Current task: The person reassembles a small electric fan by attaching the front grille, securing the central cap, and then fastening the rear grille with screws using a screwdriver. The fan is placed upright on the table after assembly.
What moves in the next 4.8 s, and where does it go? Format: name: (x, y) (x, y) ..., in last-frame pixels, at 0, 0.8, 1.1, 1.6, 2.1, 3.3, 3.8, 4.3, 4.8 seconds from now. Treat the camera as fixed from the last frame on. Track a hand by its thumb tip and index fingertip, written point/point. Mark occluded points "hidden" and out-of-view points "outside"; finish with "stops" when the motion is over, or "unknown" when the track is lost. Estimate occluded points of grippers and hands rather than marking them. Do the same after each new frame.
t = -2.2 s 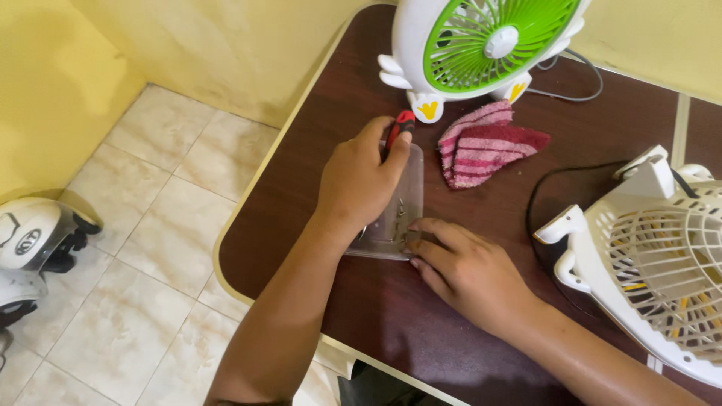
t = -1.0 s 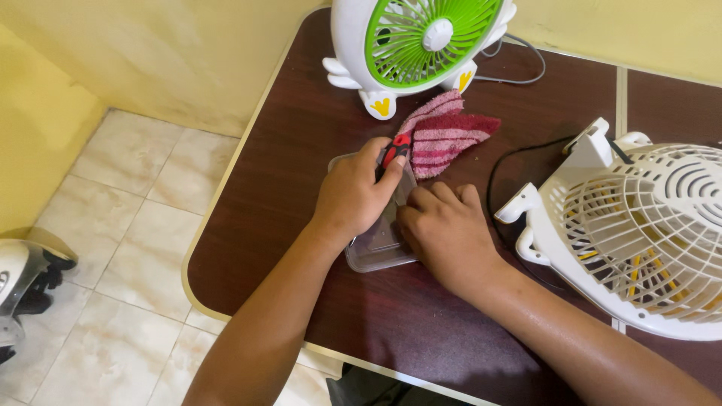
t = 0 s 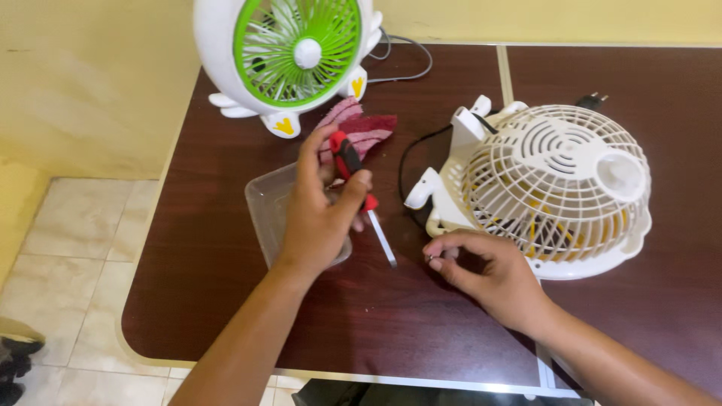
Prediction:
red and black screwdriver: (359, 183) (406, 183) (408, 187) (411, 192) (411, 194) (496, 188) (552, 215) (552, 240) (554, 242)
white fan with yellow blades: (544, 189) (544, 189) (544, 189) (544, 189) (544, 189) (527, 190) (509, 184) stops
small metal screw: (430, 258) (450, 262) (451, 266) (467, 262) (481, 251) (552, 272) (576, 260) hidden hidden
left hand: (365, 179)/(335, 132) (410, 176)/(371, 130) (418, 181)/(380, 131) (420, 186)/(379, 141) (418, 186)/(380, 157) (512, 190)/(472, 133) (564, 243)/(547, 173) (563, 264)/(567, 214) (559, 264)/(570, 216)
right hand: (438, 268)/(431, 253) (455, 270)/(453, 250) (455, 272)/(456, 246) (469, 269)/(477, 251) (479, 258)/(489, 239) (593, 192)/(610, 145) (583, 205)/(598, 164) (576, 203)/(594, 169) (578, 203)/(594, 173)

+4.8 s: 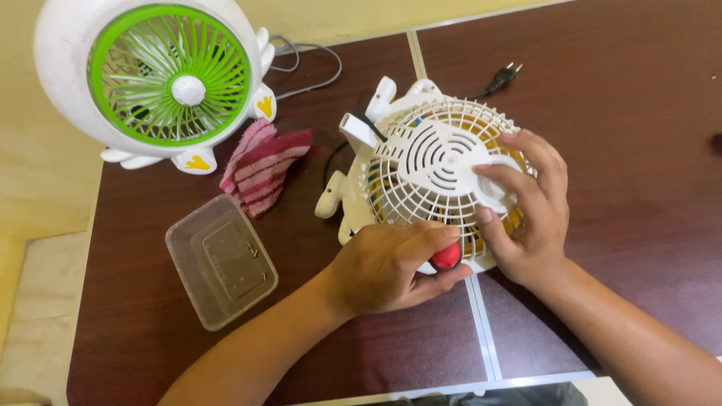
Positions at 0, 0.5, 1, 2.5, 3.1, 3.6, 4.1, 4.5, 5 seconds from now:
white fan with yellow blades: (438, 178) (439, 181) (442, 195) stops
left hand: (464, 274)/(449, 228) (472, 281)/(465, 227) (464, 284)/(473, 245) (447, 272)/(475, 224) (452, 270)/(481, 220) (468, 284)/(483, 248) (466, 274)/(481, 240) (462, 275)/(488, 223) (461, 272)/(479, 227)
right hand: (477, 203)/(485, 170) (478, 205)/(483, 173) (477, 223)/(479, 203) (455, 264)/(461, 244) (454, 262)/(459, 237) (447, 264)/(453, 228) (446, 264)/(455, 223) stops

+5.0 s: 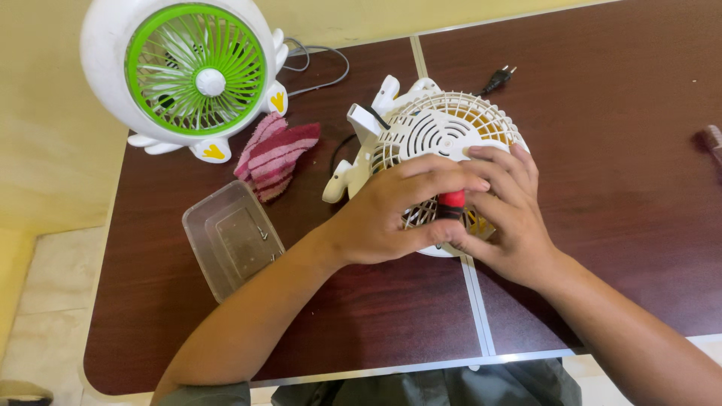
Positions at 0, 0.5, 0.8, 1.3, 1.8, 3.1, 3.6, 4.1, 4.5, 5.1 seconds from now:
red and black screwdriver: (449, 210) (442, 208) (440, 207) (436, 205) (435, 207) (448, 213) (429, 197) (397, 195) (315, 219) (207, 223)
left hand: (458, 234)/(474, 190) (458, 227)/(483, 181) (443, 222)/(475, 178) (450, 221)/(475, 181) (445, 222)/(464, 199) (452, 241)/(470, 196) (438, 215)/(441, 178) (411, 197)/(406, 158) (323, 209)/(318, 180) (206, 198)/(195, 167)
right hand: (443, 236)/(456, 202) (442, 237)/(450, 205) (442, 237)/(451, 207) (440, 240)/(451, 208) (447, 236)/(459, 221) (448, 241)/(455, 205) (468, 221)/(458, 199) (460, 220)/(448, 211) (438, 231)/(426, 224) (289, 272)/(278, 261)

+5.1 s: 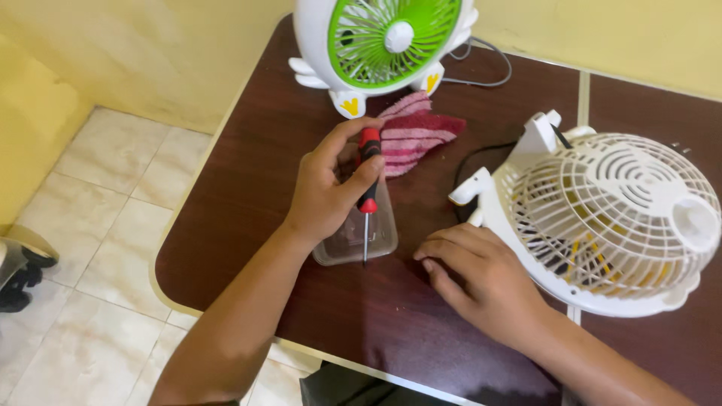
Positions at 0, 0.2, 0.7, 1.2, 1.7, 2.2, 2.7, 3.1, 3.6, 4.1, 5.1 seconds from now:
red and black screwdriver: (369, 186) (357, 171) (345, 164) (339, 161) (337, 155) (388, 176) (507, 181) (496, 196) (503, 200) (517, 209) (502, 202)
small metal screw: hidden hidden hidden hidden hidden (475, 262) (559, 274) (579, 262) (581, 267) (594, 268) (603, 274)
left hand: (385, 161)/(380, 123) (369, 144)/(363, 115) (359, 134)/(346, 108) (351, 135)/(333, 111) (343, 125)/(321, 100) (399, 141)/(387, 118) (476, 152)/(479, 139) (466, 168)/(473, 160) (474, 173)/(478, 161) (503, 196)/(481, 171) (479, 178)/(474, 174)
right hand: (431, 269)/(425, 254) (397, 247)/(393, 232) (375, 225)/(368, 217) (375, 232)/(369, 224) (395, 231)/(400, 220) (482, 266)/(473, 254) (569, 283)/(571, 274) (588, 274)/(592, 262) (587, 276)/(592, 267) (595, 278)/(609, 271) outside

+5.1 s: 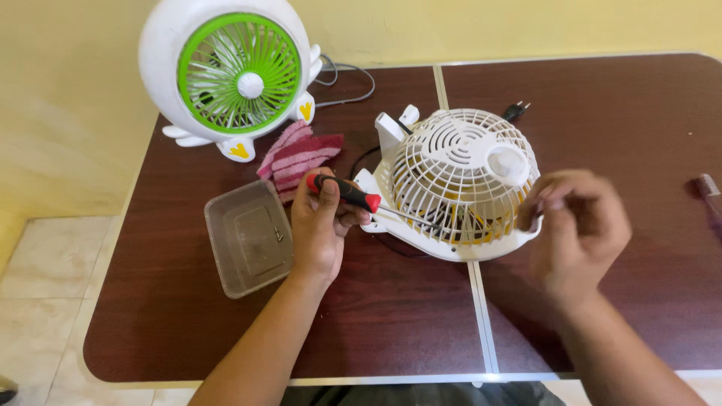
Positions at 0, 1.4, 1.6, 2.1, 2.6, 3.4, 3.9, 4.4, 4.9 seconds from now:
red and black screwdriver: (359, 197) (371, 205) (374, 207) (381, 215) (397, 232) (414, 236) (435, 236) (468, 226) (466, 228)
white fan with yellow blades: (457, 183) (446, 194) (442, 193) (448, 194) (450, 194) (445, 194) (443, 194) (441, 194) (438, 197)
small metal screw: (450, 231) (454, 249) (446, 256) (436, 265) (433, 262) (438, 264) hidden hidden hidden
left hand: (327, 184)/(334, 180) (341, 186)/(347, 187) (348, 190)/(351, 184) (367, 203)/(361, 183) (406, 246)/(387, 205) (426, 257)/(408, 205) (449, 265)/(442, 210) (474, 257)/(487, 201) (473, 251)/(493, 208)
right hand: (552, 198)/(550, 199) (455, 242)/(489, 183) (479, 220)/(484, 188) (463, 230)/(466, 208) (461, 232)/(464, 209) (460, 233)/(465, 209) (461, 233)/(464, 208) (462, 235)/(473, 208) (467, 232)/(474, 211)

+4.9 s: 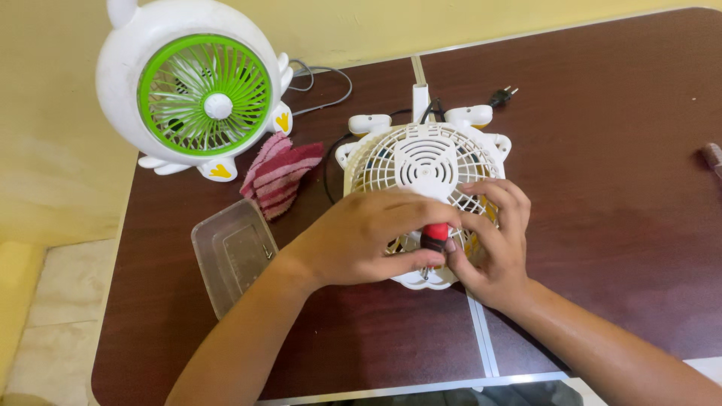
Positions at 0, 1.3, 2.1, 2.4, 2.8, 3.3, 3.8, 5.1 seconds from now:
red and black screwdriver: (433, 242) (433, 240) (425, 249) (427, 253) (424, 253) (423, 251) (424, 248) (417, 242)
left hand: (443, 266)/(458, 220) (417, 255)/(451, 218) (429, 281)/(457, 242) (427, 284)/(453, 244) (420, 291)/(443, 248) (420, 286)/(440, 247) (421, 288)/(452, 237) (419, 268)/(434, 221)
right hand: (449, 238)/(453, 217) (458, 216)/(445, 186) (446, 245)/(433, 217) (444, 255)/(428, 223) (437, 263)/(428, 226) (435, 260)/(425, 224) (426, 266)/(433, 219) (446, 254)/(440, 210)

